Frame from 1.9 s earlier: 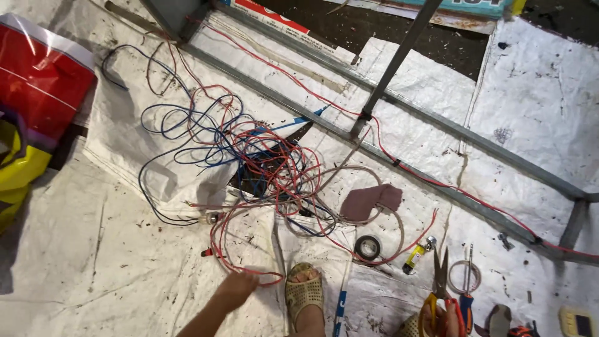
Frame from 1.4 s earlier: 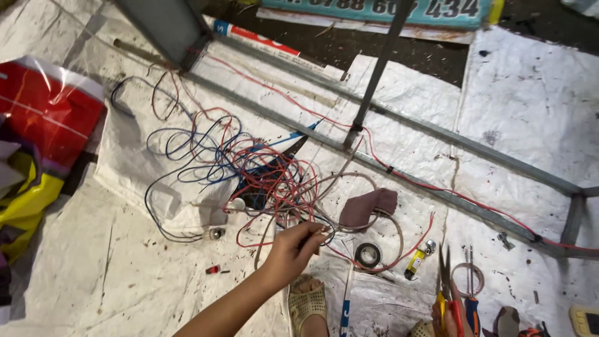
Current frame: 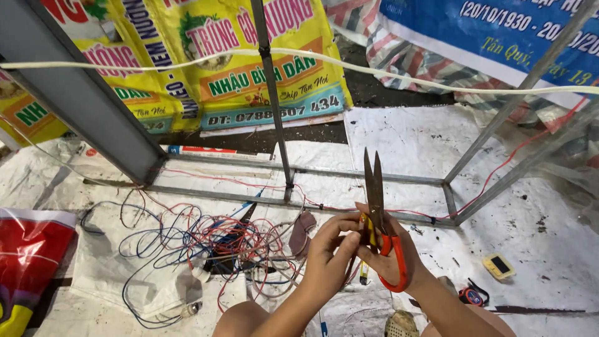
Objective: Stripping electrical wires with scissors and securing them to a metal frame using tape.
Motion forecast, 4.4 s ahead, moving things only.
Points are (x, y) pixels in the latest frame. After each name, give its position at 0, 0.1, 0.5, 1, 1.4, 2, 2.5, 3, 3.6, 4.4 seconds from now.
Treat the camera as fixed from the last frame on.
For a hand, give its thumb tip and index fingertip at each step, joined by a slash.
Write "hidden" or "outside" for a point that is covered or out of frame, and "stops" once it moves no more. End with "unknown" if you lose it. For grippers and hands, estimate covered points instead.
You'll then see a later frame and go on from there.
scissors with red and yellow handles: (378, 223) (373, 218) (370, 212) (371, 228) (368, 235) (366, 243) (368, 247) (367, 240) (369, 228) (375, 245)
gray sheathed electrical cable: (352, 262) (349, 257) (352, 238) (308, 209) (331, 221) (336, 229) (337, 233) (336, 226) (340, 214) (342, 235)
left hand: (356, 234)/(362, 232) (351, 227)/(359, 225) (352, 221)/(352, 223) (304, 204)/(311, 198) (329, 223)/(334, 218) (335, 231)/(338, 225) (336, 236)/(339, 222) (336, 226)/(329, 215) (340, 215)/(333, 213) (351, 237)/(348, 239)
right hand: (355, 246)/(359, 207) (351, 240)/(356, 203) (352, 234)/(356, 198) (382, 267)/(366, 197) (367, 277)/(371, 206) (369, 276)/(366, 211) (377, 280)/(369, 216) (365, 272)/(368, 212) (369, 253)/(372, 196) (373, 274)/(377, 212)

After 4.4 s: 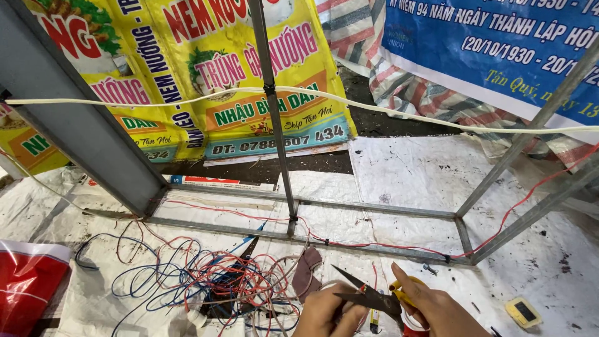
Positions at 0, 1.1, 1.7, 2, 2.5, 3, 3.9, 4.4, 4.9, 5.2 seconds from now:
scissors with red and yellow handles: (390, 305) (363, 288) (370, 304) (367, 304) (369, 306) (374, 314) (371, 294) (365, 296) (369, 297) (369, 304)
gray sheathed electrical cable: (354, 300) (331, 270) (328, 295) (328, 289) (330, 293) (334, 312) (329, 271) (331, 265) (326, 277) (324, 286)
left hand: (365, 305)/(361, 305) (333, 272)/(324, 277) (328, 299)/(329, 304) (327, 293)/(327, 286) (329, 297)/(320, 311) (330, 317)/(329, 334) (324, 268)/(322, 261) (322, 276)/(325, 274) (327, 279)/(333, 280) (326, 289)/(331, 294)
right hand: outside/(391, 265) (360, 324)/(368, 252) outside/(372, 264) outside/(374, 261) outside/(365, 264) outside/(371, 277) (367, 318)/(365, 254) (357, 321)/(363, 257) (368, 335)/(369, 260) outside/(374, 267)

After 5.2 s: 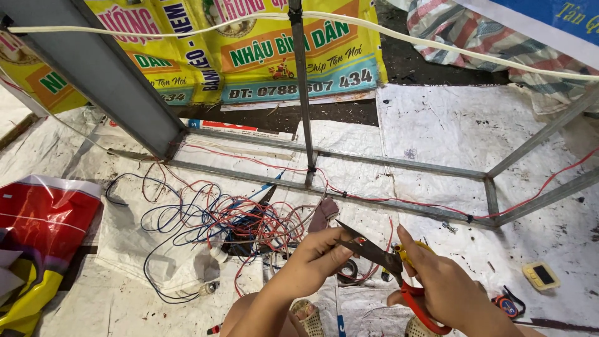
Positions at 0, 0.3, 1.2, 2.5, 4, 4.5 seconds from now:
scissors with red and yellow handles: (393, 263) (392, 269) (392, 275) (381, 261) (390, 271) (384, 246)
gray sheathed electrical cable: (350, 244) (355, 254) (353, 261) (350, 230) (352, 262) (341, 239)
left hand: (352, 249)/(357, 253) (354, 257)/(357, 256) (356, 267)/(355, 273) (338, 238)/(345, 224) (350, 267)/(353, 264) (349, 237)/(354, 247)
right hand: (389, 302)/(403, 228) (392, 312)/(404, 230) (394, 317)/(405, 239) (379, 282)/(388, 223) (387, 309)/(401, 242) (381, 272)/(389, 216)

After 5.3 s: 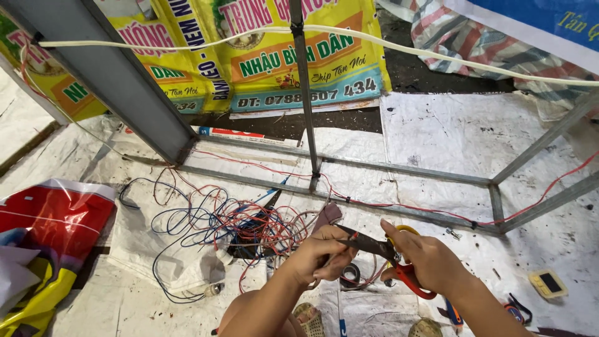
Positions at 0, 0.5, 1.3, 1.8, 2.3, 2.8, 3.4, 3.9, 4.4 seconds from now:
scissors with red and yellow handles: (388, 252) (386, 244) (394, 255) (391, 256) (393, 253) (397, 256) (384, 264) (389, 279) (389, 245)
gray sheathed electrical cable: (343, 242) (344, 218) (350, 228) (335, 250) (340, 224) (347, 224) (325, 247) (331, 283) (329, 222)
left hand: (345, 245)/(351, 256) (349, 221)/(344, 214) (353, 228)/(346, 242) (342, 238)/(348, 254) (349, 227)/(336, 218) (342, 230)/(340, 237) (334, 243)/(331, 257) (334, 279)/(336, 295) (326, 223)/(330, 236)
right hand: (384, 270)/(385, 224) (380, 264)/(379, 210) (388, 280)/(391, 218) (388, 285)/(395, 221) (383, 274)/(384, 215) (390, 275)/(383, 221) (380, 292)/(388, 228) (397, 272)/(391, 248) (382, 275)/(400, 209)

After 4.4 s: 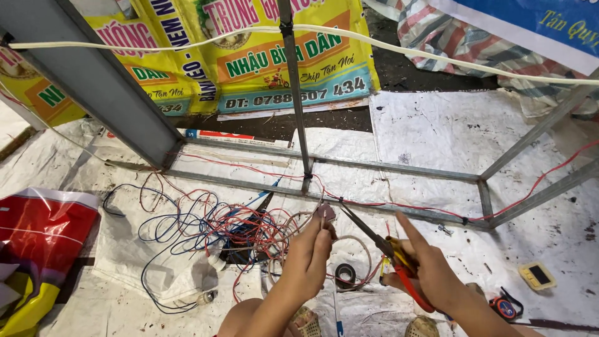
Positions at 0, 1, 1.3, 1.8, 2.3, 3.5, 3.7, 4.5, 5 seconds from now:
scissors with red and yellow handles: (387, 249) (391, 260) (389, 261) stops
gray sheathed electrical cable: (328, 229) (356, 250) (354, 247) (351, 247) (352, 244) (344, 249) (341, 256) (347, 247) (348, 245)
left hand: (326, 230)/(330, 244) (356, 253)/(362, 244) (352, 249)/(356, 241) (353, 250)/(361, 232) (349, 246)/(351, 242) (349, 244)/(341, 257) (346, 258)/(346, 265) (357, 252)/(350, 242) (347, 246)/(348, 242)
right hand: (382, 279)/(398, 212) (387, 306)/(400, 223) (385, 298)/(397, 222) (385, 300)/(397, 225) (380, 295)/(389, 227) (382, 293)/(384, 230) (381, 296)/(385, 233) (385, 289)/(379, 230) (380, 290)/(382, 226)

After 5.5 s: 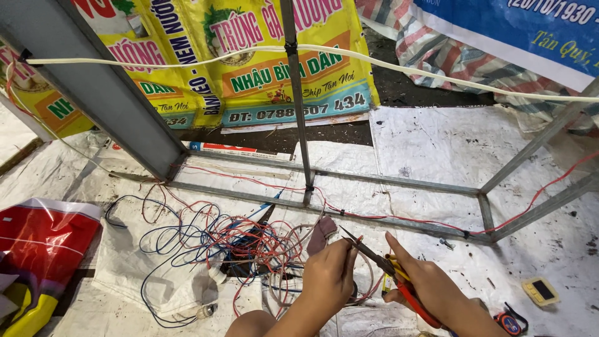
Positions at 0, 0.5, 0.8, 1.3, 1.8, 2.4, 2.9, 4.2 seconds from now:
scissors with red and yellow handles: (388, 268) (391, 269) (391, 269) (386, 260) (387, 263) (388, 264) (390, 267) (425, 248)
gray sheathed electrical cable: (354, 249) (349, 256) (348, 259) (347, 242) (350, 241) (340, 256) (340, 267) (349, 255)
left hand: (352, 252)/(349, 254) (357, 254)/(348, 269) (357, 254)/(349, 270) (353, 241)/(347, 235) (350, 245)/(345, 251) (352, 241)/(348, 259) (348, 250)/(351, 266) (358, 243)/(352, 249)
right hand: (385, 298)/(387, 235) (389, 301)/(389, 238) (389, 303)/(390, 239) (383, 288)/(385, 231) (382, 288)/(385, 231) (384, 291)/(383, 234) (394, 295)/(388, 237) (433, 273)/(430, 216)

